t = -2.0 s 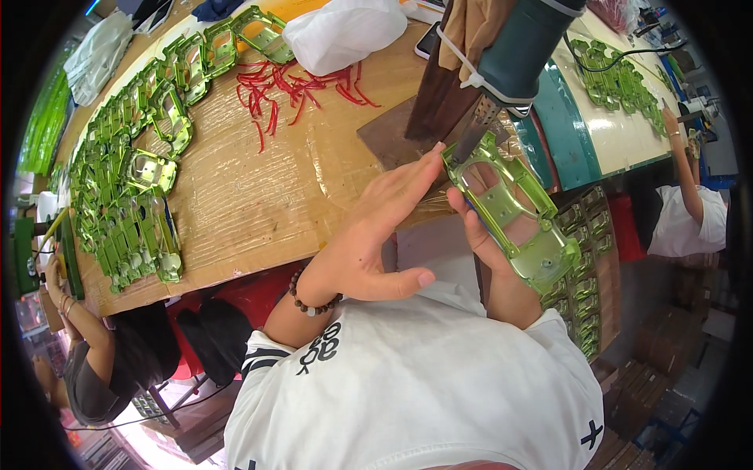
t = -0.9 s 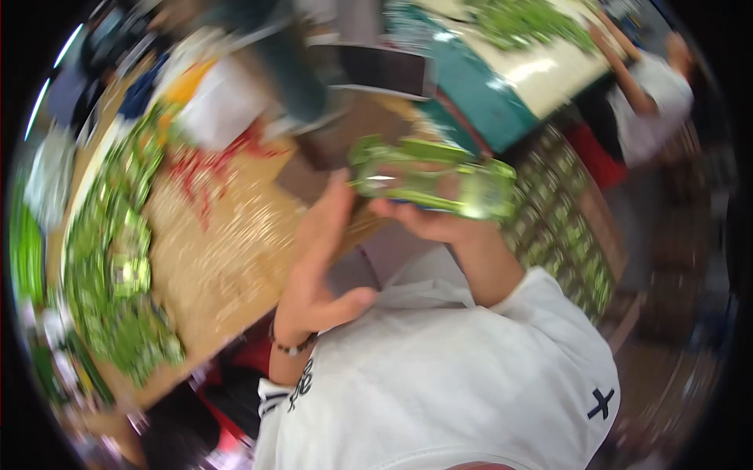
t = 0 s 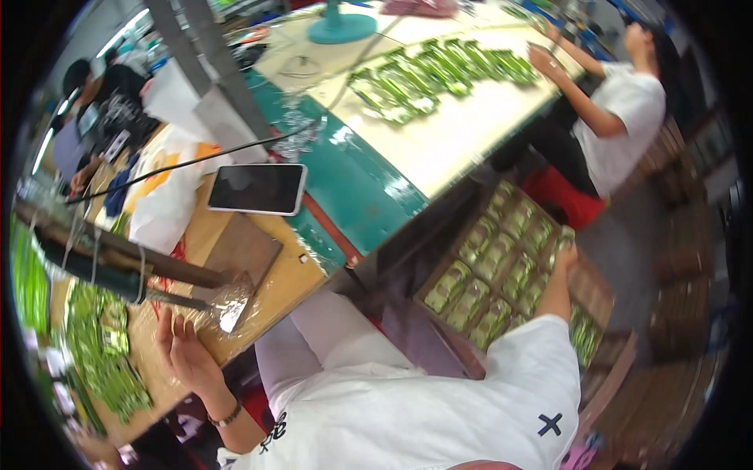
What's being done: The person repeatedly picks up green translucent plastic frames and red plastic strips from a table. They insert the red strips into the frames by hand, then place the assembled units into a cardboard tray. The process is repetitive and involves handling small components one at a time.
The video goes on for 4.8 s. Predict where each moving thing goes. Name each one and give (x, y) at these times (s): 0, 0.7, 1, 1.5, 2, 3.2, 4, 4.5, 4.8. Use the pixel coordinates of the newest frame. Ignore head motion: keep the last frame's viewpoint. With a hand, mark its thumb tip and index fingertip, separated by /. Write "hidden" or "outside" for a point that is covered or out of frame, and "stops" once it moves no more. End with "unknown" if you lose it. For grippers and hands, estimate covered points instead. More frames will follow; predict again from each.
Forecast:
green toy car shell: hidden (129, 375) (135, 369) (145, 387) (204, 375) (238, 410) (240, 413) (248, 374) (277, 335)
red plastic strip: hidden hidden hidden (179, 339) (190, 369) hidden hidden hidden hidden
left hand: (176, 338)/(165, 313) (134, 360)/(116, 363) (149, 365)/(124, 367) (166, 384)/(135, 380) (220, 403)/(191, 356) (207, 386)/(262, 406) (211, 389)/(265, 402) (273, 407)/(218, 349) (229, 383)/(209, 336)
right hand: (570, 242)/(574, 240) (282, 374)/(274, 372) (168, 310)/(166, 305) (189, 335)/(178, 334) (197, 360)/(171, 362) (254, 425)/(233, 409) (250, 424)/(232, 412) (251, 384)/(246, 335) (267, 293)/(235, 314)

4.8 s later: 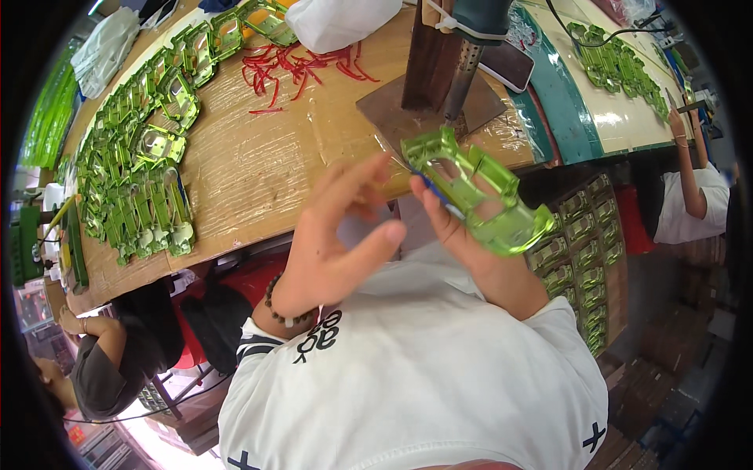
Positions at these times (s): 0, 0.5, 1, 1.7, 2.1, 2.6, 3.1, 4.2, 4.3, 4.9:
green toy car shell: (476, 194) (497, 181) (514, 169) (506, 178) (512, 184) (523, 215) (566, 64) hidden hidden hidden
green toy car shell: (175, 211) (175, 211) (175, 211) (175, 211) (175, 211) (175, 211) (175, 211) (183, 182) (185, 184) (205, 201)
left hand: (399, 234)/(386, 159) (370, 184)/(397, 137) (393, 203)/(420, 143) (425, 213)/(426, 119) (424, 222)/(430, 129) (343, 151)/(351, 99) (366, 151)/(363, 100) (205, 191)/(198, 176) (207, 193)/(201, 176) (234, 226)/(219, 208)
right hand: (484, 145)/(432, 148) (489, 128)/(443, 131) (501, 128)/(453, 119) (515, 119)/(476, 113) (516, 124)/(483, 121) (530, 196)/(509, 181) (575, 59)/(579, 54) (276, 138)/(269, 130) (278, 126)/(272, 122) (302, 183)/(287, 169)

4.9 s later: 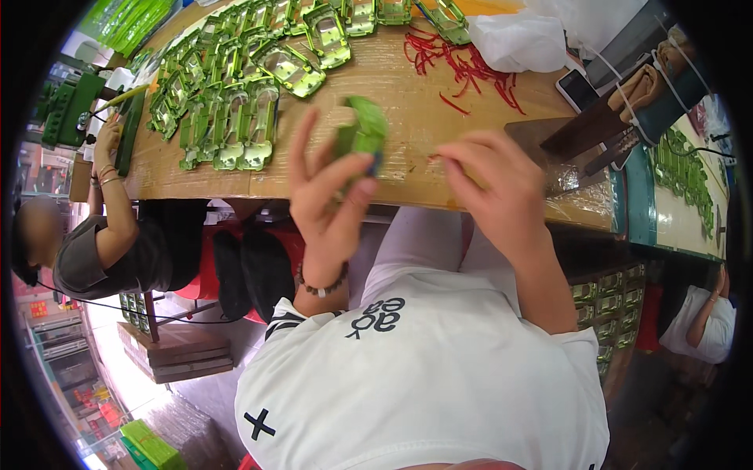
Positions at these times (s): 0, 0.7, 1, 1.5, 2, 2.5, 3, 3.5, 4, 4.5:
green toy car shell: (359, 141) (481, 212) (492, 209) (500, 216) (489, 215) (562, 259) (589, 220) (598, 229) stops
red plastic strip: (434, 155) (509, 214) hidden hidden hidden hidden hidden hidden hidden hidden
left hand: (373, 178)/(367, 154) (468, 250)/(485, 228) (473, 252)/(488, 230) (477, 267)/(490, 245) (469, 258)/(486, 232) (503, 239)/(507, 201) (516, 165)/(532, 154) (521, 193)/(540, 174) (527, 204)/(547, 176) (541, 228)/(558, 161)
right hand: (455, 169)/(453, 151) (515, 219)/(522, 193) (502, 220)/(523, 192) (506, 236)/(521, 217) (473, 236)/(509, 209) (582, 221)/(549, 204) (587, 193)/(562, 174) (595, 198)/(576, 174) (590, 196)/(566, 178) (612, 202)/(590, 168)

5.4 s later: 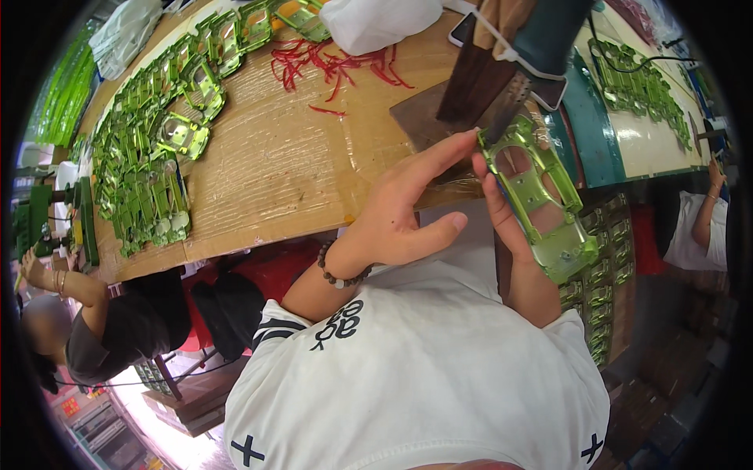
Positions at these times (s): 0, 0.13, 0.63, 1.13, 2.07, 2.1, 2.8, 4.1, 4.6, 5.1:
green toy car shell: (537, 197) (530, 200) (598, 130) hidden hidden hidden hidden hidden hidden (600, 96)
green toy car shell: (174, 201) (174, 201) (174, 201) (174, 201) (182, 197) (184, 197) (327, 263) (325, 296) (371, 230) (504, 195)
red plastic strip: (327, 110) (327, 110) (327, 110) (327, 110) (327, 110) (335, 109) (340, 206) hidden hidden hidden
left hand: (457, 218)/(466, 135) (445, 195)/(443, 120) (379, 168)/(372, 118) (375, 175)/(361, 128) (207, 202)/(195, 207) (209, 203)/(198, 208) (296, 258)/(333, 272) (289, 246)/(348, 261) (387, 263)/(369, 252) (393, 217)/(394, 169)
right hand: (552, 155)/(514, 132) (551, 162)/(517, 137) (607, 112)/(601, 104) (630, 104)/(640, 97) (349, 136)/(332, 120) (347, 137)/(330, 121) (396, 196)/(406, 189) (421, 355)/(395, 273) (375, 251)/(416, 154) (521, 165)/(474, 151)

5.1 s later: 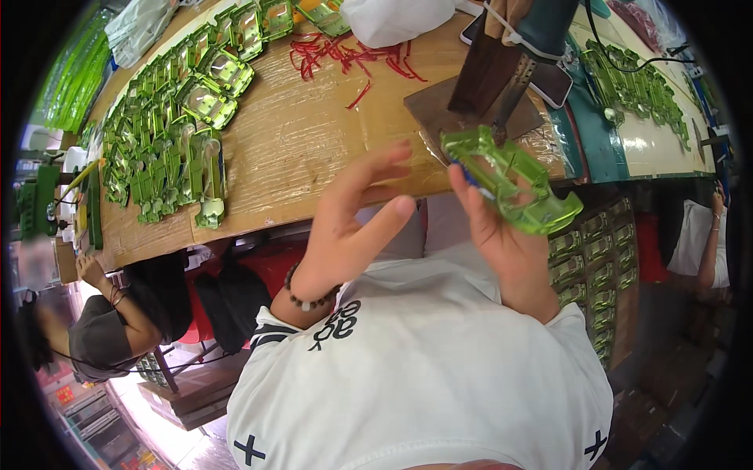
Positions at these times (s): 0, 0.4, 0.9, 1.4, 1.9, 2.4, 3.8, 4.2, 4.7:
green toy car shell: (511, 180) (529, 182) (535, 183) (540, 180) (539, 180) (543, 179) (606, 291) (626, 304) (632, 295)
left hand: (405, 198)/(405, 155) (409, 151)/(444, 126) (406, 183)/(452, 131) (426, 206)/(464, 132) (453, 224)/(471, 125) (460, 228)/(475, 125) (322, 127)/(354, 88) (314, 129)/(342, 91) (317, 117)/(349, 82)
right hand: (527, 156)/(481, 140) (534, 148)/(486, 133) (540, 154)/(493, 136) (538, 153)/(499, 134) (548, 147)/(510, 131) (556, 147)/(518, 125) (597, 287)/(599, 279) (627, 307)/(629, 312) (532, 316)/(543, 315)

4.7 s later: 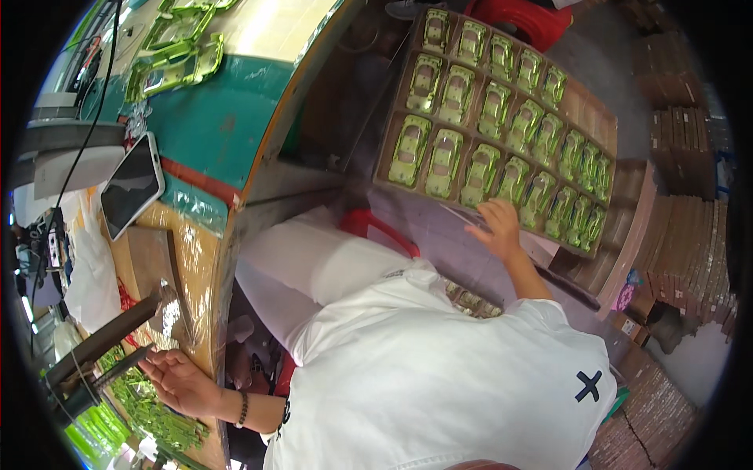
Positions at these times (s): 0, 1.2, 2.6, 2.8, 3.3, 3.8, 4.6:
green toy car shell: hidden (173, 444) (190, 419) (200, 411) (206, 411) (232, 426) (246, 435)
red plastic strip: (155, 335) (155, 335) (195, 394) (187, 407) (188, 417) (204, 453) (220, 451)
left hand: (157, 387)/(140, 357) (178, 412)/(168, 416) (225, 414)/(204, 403) (237, 417)/(219, 402) (240, 418)/(223, 401) (230, 430)/(237, 388) (229, 423)/(262, 416)
right hand: (473, 221)/(481, 209) (328, 310)/(313, 311) (194, 369)/(181, 388) (195, 384)/(179, 402) (202, 400)/(181, 410) (238, 446)/(204, 440) (262, 449)/(231, 446)

